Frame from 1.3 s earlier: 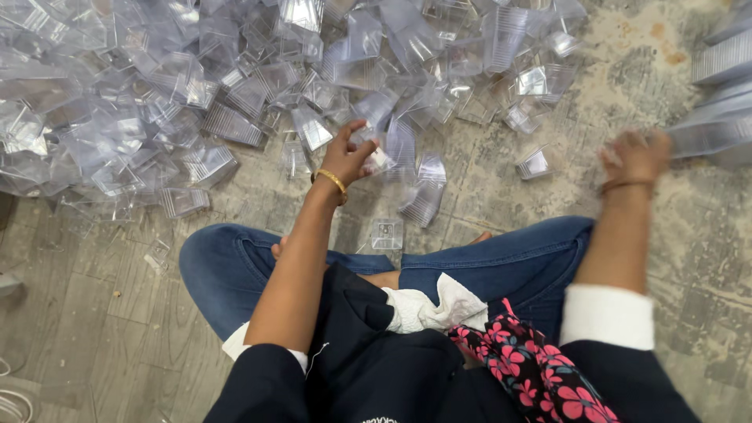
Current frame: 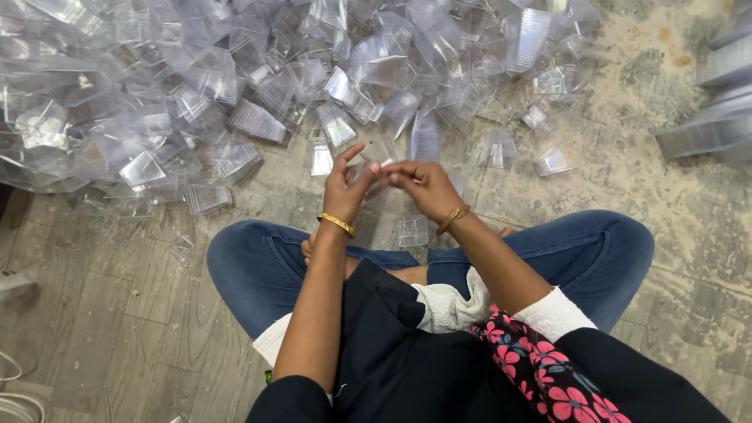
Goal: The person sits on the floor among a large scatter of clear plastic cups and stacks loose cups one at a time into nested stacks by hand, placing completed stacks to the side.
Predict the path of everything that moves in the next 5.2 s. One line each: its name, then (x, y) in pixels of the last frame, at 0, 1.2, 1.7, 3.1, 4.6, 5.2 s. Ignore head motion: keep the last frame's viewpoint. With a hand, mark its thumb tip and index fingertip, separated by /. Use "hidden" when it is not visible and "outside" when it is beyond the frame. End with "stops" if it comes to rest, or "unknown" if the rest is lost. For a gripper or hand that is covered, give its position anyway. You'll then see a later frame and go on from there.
growing stack of clear plastic cups: (381, 172) (376, 182) (396, 195) (355, 161) (400, 190) (412, 203)
short ribbed stack of clear cups: (424, 137) (424, 137) (424, 137) (443, 148) stops
clear plastic cup: (498, 149) (498, 149) (498, 149) hidden (496, 158) (447, 184)
left hand: (376, 168)/(363, 147) (364, 152)/(371, 154) (401, 181)/(399, 162) (344, 151)/(339, 124) (397, 186)/(401, 153) (412, 200)/(422, 171)
right hand: (396, 170)/(386, 160) (461, 176)/(457, 168) (448, 181)/(440, 168) (474, 132)/(476, 127) (498, 148)/(494, 147) (468, 171)/(460, 168)

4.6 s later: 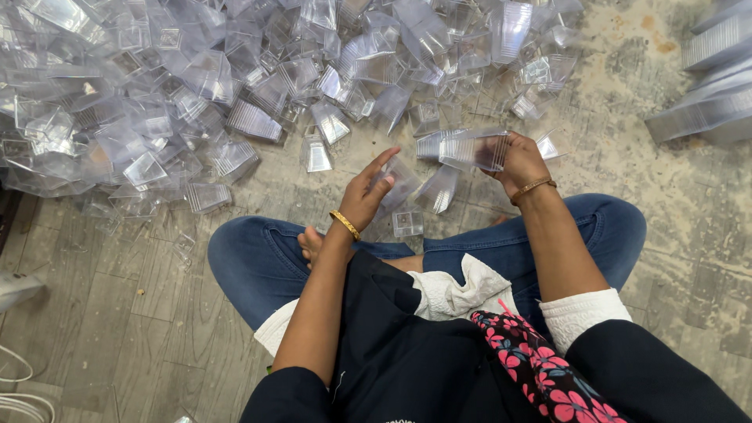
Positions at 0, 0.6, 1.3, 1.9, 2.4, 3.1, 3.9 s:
growing stack of clear plastic cups: (395, 184) (409, 199) (394, 190) (404, 210) (392, 200) (390, 198) (683, 135)
clear plastic cup: (489, 150) (442, 179) hidden hidden hidden hidden hidden
left hand: (392, 181)/(395, 149) (407, 194)/(417, 166) (387, 170)/(389, 150) (408, 191)/(411, 165) (388, 170)/(388, 158) (375, 158)/(399, 148) (334, 163)/(319, 142)
right hand: (491, 141)/(487, 141) (463, 166)/(455, 164) (468, 151)/(468, 147) (442, 183)/(435, 178) (458, 153)/(459, 148) (437, 180)/(415, 151) (672, 106)/(681, 119)

